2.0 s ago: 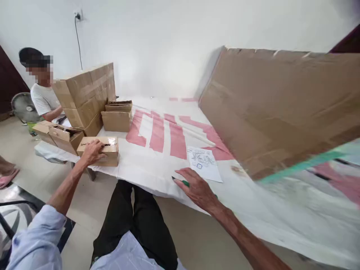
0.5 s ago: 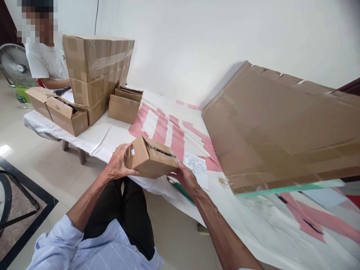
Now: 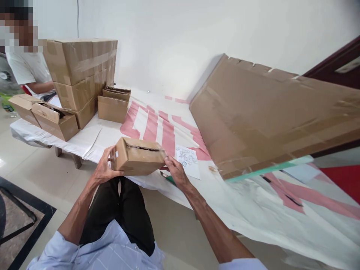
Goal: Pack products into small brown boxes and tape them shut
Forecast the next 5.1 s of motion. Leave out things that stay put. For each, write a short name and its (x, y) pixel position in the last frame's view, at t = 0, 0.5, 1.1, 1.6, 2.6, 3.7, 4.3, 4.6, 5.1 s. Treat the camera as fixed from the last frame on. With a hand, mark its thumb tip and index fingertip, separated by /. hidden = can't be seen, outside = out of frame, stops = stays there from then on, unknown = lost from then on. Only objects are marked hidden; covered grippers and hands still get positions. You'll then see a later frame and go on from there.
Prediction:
small brown cardboard box: (139, 157) (115, 152) (125, 148) (135, 152) (137, 158) (137, 158) (130, 157) stops
left hand: (124, 173)/(116, 145) (96, 166)/(95, 154) (110, 158)/(107, 143) (118, 165)/(112, 139) (136, 169)/(130, 143) (137, 171)/(131, 144) (113, 164)/(107, 144) (114, 159)/(110, 150) (116, 159)/(113, 146)
right hand: (164, 157)/(157, 156) (118, 186)/(132, 160) (143, 164)/(153, 148) (158, 161)/(158, 152) (135, 147)/(133, 149) (134, 146)/(132, 149) (149, 154)/(146, 151) (152, 157)/(149, 153) (177, 186)/(178, 186)

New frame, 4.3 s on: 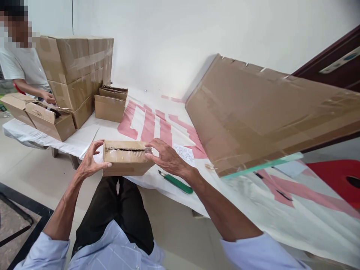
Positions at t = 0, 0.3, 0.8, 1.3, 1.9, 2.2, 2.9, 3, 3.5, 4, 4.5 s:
green utility knife: (177, 183) (177, 183) (174, 180) (150, 149) (128, 141) (181, 141) (159, 166) (159, 165) (163, 148) (160, 141) (167, 154)
left hand: (111, 164)/(105, 145) (112, 160)/(108, 150) (113, 159)/(111, 146) (114, 160)/(110, 147) (113, 158)/(110, 145) (113, 157)/(110, 144) (113, 156)/(111, 143) (113, 156)/(112, 143) stops
right hand: (147, 154)/(144, 150) (150, 157)/(147, 153) (175, 185)/(176, 185) (149, 150)/(147, 151) (126, 143)/(132, 142) (174, 142)/(177, 145) (160, 167)/(158, 164) (163, 168)/(160, 166) (162, 147)/(160, 149) (161, 140)/(170, 143) (165, 155)/(161, 156)

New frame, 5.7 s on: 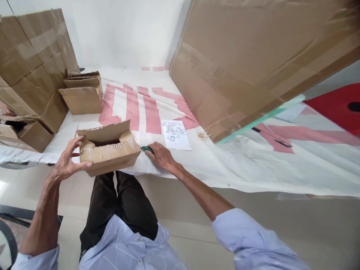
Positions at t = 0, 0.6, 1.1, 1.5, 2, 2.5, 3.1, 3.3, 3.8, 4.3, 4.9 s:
small brown cardboard box: (109, 151) (108, 151) (110, 152) (108, 151) (108, 152) (107, 151) (110, 153) (109, 156) (107, 157) stops
green utility knife: (148, 149) (155, 156) stops
strip of clear tape: hidden hidden hidden hidden hidden (132, 141) (134, 167) (126, 147) (91, 154) (88, 153) (85, 155)
left hand: (92, 162)/(86, 138) (93, 159)/(85, 135) (108, 146)/(108, 141) (124, 145)/(125, 148) (124, 145)/(126, 147) (123, 146)/(126, 147) (125, 145)/(129, 149) (107, 144)/(113, 141) (86, 160)/(87, 147) (86, 162)/(85, 150) (86, 159)/(88, 153)
right hand: (147, 148)/(147, 149) (131, 139)/(127, 144) (128, 137)/(131, 144) (131, 138)/(132, 146) (131, 139)/(131, 145) (132, 144)/(129, 141) (133, 164)/(130, 167) (131, 151)/(130, 154) (95, 153)/(98, 153) (92, 154)/(93, 152) (88, 155)/(91, 156)

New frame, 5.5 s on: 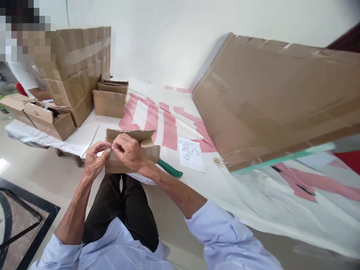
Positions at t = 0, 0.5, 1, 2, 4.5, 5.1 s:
small brown cardboard box: (132, 153) (126, 141) (129, 149) (131, 151) (126, 150) (126, 150)
crumpled wad of tape: (219, 161) (219, 161) (219, 161) (219, 161) (226, 152) (170, 191)
strip of clear tape: (111, 148) (114, 145) (118, 142) (110, 143) hidden hidden
left hand: (110, 151)/(109, 147) (111, 140)/(105, 137) (114, 142)/(109, 143) (112, 144)/(109, 147) (136, 157)/(140, 156) (176, 204)/(179, 199)
right hand: (113, 145)/(113, 151) (102, 141)/(101, 144) (128, 143)/(127, 147) (114, 143)/(116, 150) (223, 152)/(229, 152) (176, 198)/(186, 205)

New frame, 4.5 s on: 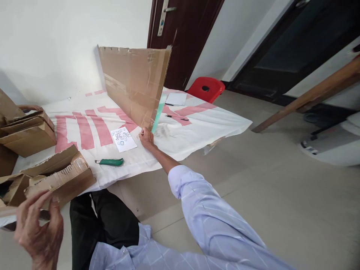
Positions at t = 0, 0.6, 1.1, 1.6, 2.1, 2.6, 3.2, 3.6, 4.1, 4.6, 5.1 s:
small brown cardboard box: (61, 178) (61, 178) (61, 178) (61, 178) (61, 178) (61, 178) (61, 178) (61, 178) (61, 178) (61, 178) (66, 183)
crumpled wad of tape: (142, 133) (101, 204) (73, 245) (63, 257) (81, 256) (78, 257) (78, 257) (76, 257) (94, 216) (120, 161) (133, 134)
left hand: (58, 197)/(57, 195) (100, 215)/(106, 205) (65, 256)/(78, 238) outside/(68, 253) outside outside/(81, 266) outside/(85, 247) outside/(83, 259) (95, 223)/(98, 208) (26, 200)/(32, 196) (40, 194)/(41, 188)
right hand: (140, 134)/(142, 133) (99, 209)/(110, 208) (80, 251)/(86, 241) outside (75, 257)/(85, 248) (83, 253)/(84, 256) (78, 263)/(82, 260) (69, 263)/(82, 242) (96, 217)/(95, 210) (135, 129)/(134, 124) (124, 132)/(130, 137)

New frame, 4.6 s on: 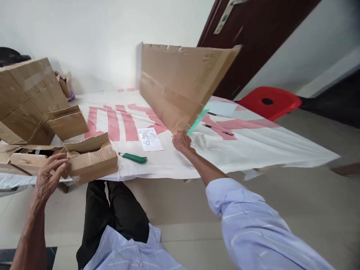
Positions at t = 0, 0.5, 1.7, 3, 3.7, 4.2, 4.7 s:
small brown cardboard box: (90, 161) (93, 160) (99, 167) (96, 169) (102, 169) (91, 173) (91, 173)
pack of wet wipes: hidden hidden (97, 167) hidden (96, 160) (91, 151) (72, 118)
crumpled wad of tape: (148, 153) (164, 132) (169, 142) stops
left hand: (65, 163)/(68, 163) (74, 163)/(74, 158) (91, 173)/(86, 176) (91, 180)/(67, 164) (94, 175)/(70, 156) (82, 166)/(67, 131) (47, 113)/(64, 119)
right hand: (169, 126)/(168, 121) (155, 127)/(160, 134) (110, 161)/(115, 161) unknown

